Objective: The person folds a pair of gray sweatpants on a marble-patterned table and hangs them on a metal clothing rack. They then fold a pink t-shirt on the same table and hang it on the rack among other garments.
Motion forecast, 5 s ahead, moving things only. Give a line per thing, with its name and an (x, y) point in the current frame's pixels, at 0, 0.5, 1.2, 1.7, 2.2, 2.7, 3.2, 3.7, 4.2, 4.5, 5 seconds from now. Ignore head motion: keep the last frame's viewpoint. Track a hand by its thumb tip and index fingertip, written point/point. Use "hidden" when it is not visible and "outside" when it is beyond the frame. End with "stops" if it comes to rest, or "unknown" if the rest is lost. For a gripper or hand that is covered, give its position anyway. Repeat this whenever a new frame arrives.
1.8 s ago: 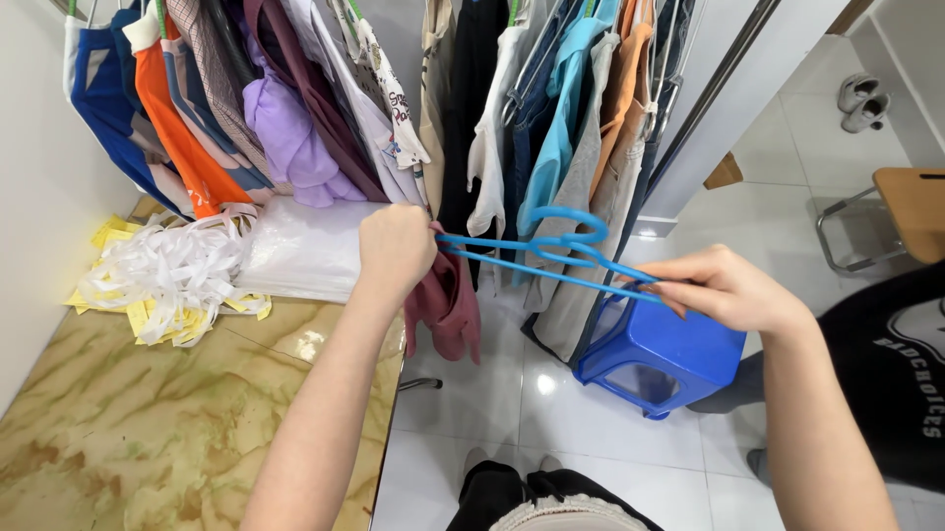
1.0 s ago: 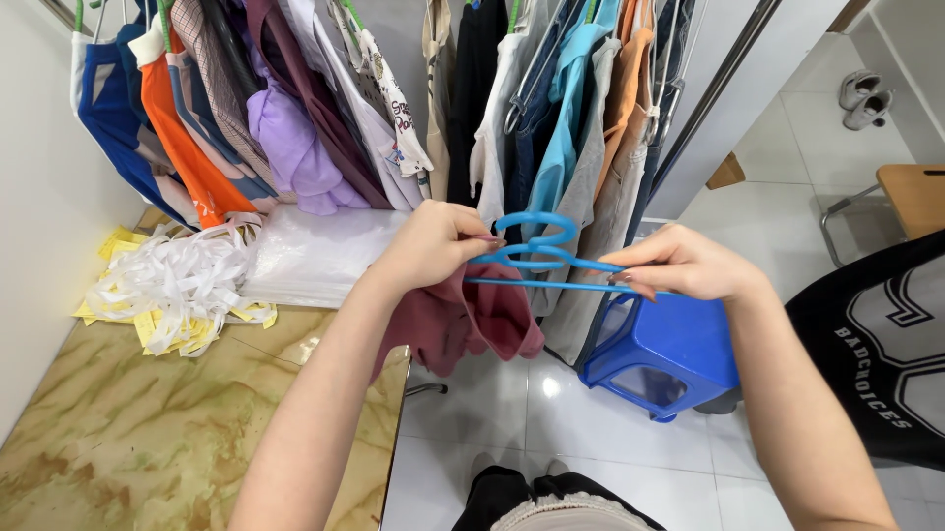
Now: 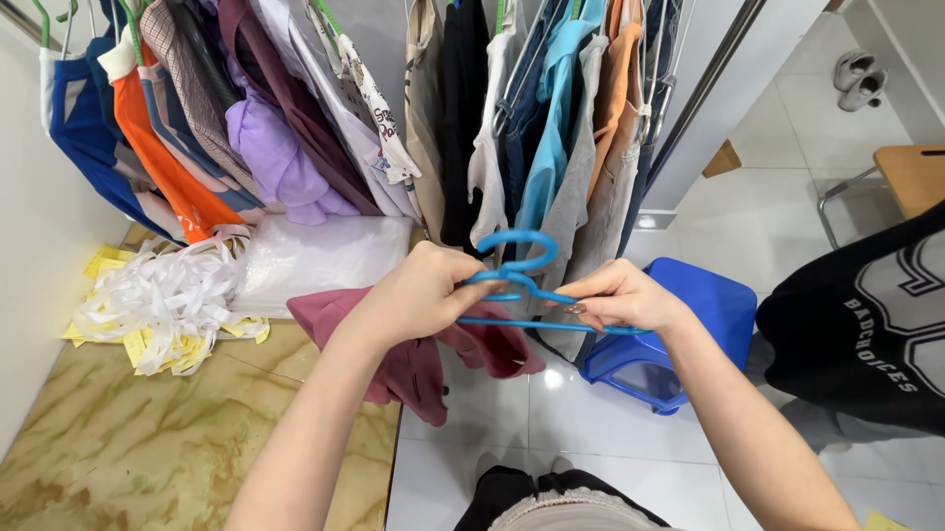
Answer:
blue plastic hanger: (509, 286) (455, 224) (408, 239) (425, 279) (478, 277) (480, 273) (516, 260) (553, 248) (569, 244) (567, 251) (552, 253)
pink t-shirt: (421, 351) (431, 329) (427, 321) (470, 325) (486, 326) (503, 319) (516, 324) (532, 322) (539, 324) (534, 336) (524, 344)
left hand: (494, 283)/(487, 300) (433, 218)/(436, 228) (390, 237)/(387, 248) (402, 284)/(395, 283) (460, 282)/(459, 275) (468, 276)/(467, 271) (482, 287)/(479, 257) (429, 299)/(429, 275) (443, 296)/(444, 293) (458, 299)/(459, 299) (434, 293)/(427, 298)
right hand: (571, 308)/(547, 298) (714, 201)/(685, 208) (550, 270)/(550, 283) (597, 242)/(604, 254) (560, 257)/(557, 271) (556, 266)/(555, 247) (587, 266)/(587, 272) (618, 264)/(619, 275) (631, 263)/(632, 275) (629, 270)/(630, 282) (671, 287)/(655, 281)

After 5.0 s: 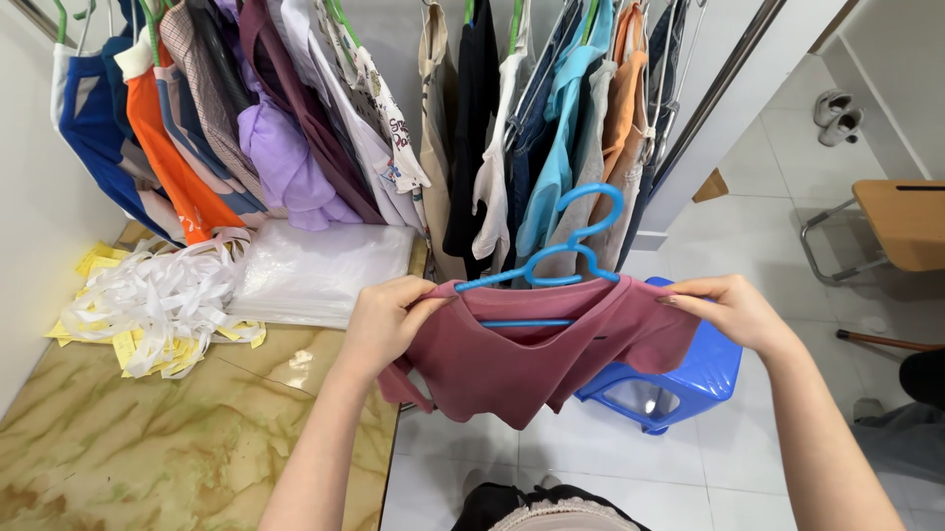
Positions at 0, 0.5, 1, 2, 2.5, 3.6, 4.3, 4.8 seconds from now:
blue plastic hanger: (558, 263) (578, 277) (560, 233) (381, 227) (357, 217) (429, 101) (378, 35) (404, 44)
pink t-shirt: (529, 351) (547, 366) (559, 371) (376, 343) (352, 310) (462, 192) (464, 165) (473, 183)
beige t-shirt: (436, 155) (436, 155) (436, 155) (436, 155) (393, 95) (477, 104) (489, 84) (489, 87)
left hand: (444, 297)/(436, 302) (453, 290)/(453, 288) (442, 245)/(415, 241) (373, 327)/(369, 351) (345, 322)/(338, 345) (423, 190)/(429, 211) (381, 80)/(388, 101) (419, 86)/(422, 109)
right hand: (671, 300)/(655, 294) (631, 323)/(620, 341) (577, 304)/(559, 311) (399, 274)/(395, 296) (403, 112)/(420, 76) (508, 117)/(489, 96) (515, 114)/(497, 96) (515, 113)/(497, 95)

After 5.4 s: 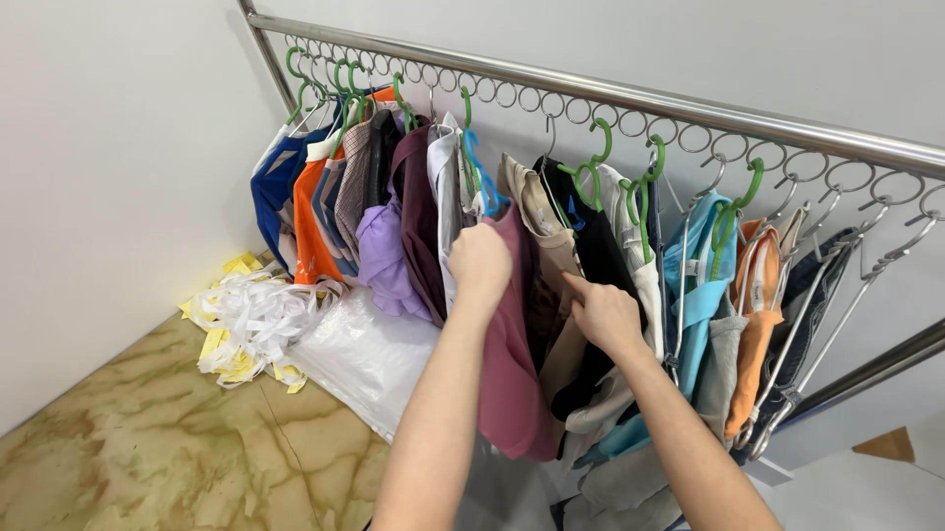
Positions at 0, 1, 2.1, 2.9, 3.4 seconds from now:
blue plastic hanger: (484, 189) (507, 166) stops
pink t-shirt: (509, 347) (502, 322) (485, 306) stops
left hand: (483, 230)/(488, 247) (499, 226)/(502, 235) (482, 427)/(462, 425) (432, 488)/(423, 488) (430, 417)/(432, 418)
right hand: (578, 301)/(569, 275) (567, 304)/(560, 278) (535, 332)/(543, 308) (504, 367)/(513, 339) (496, 345)/(497, 334)

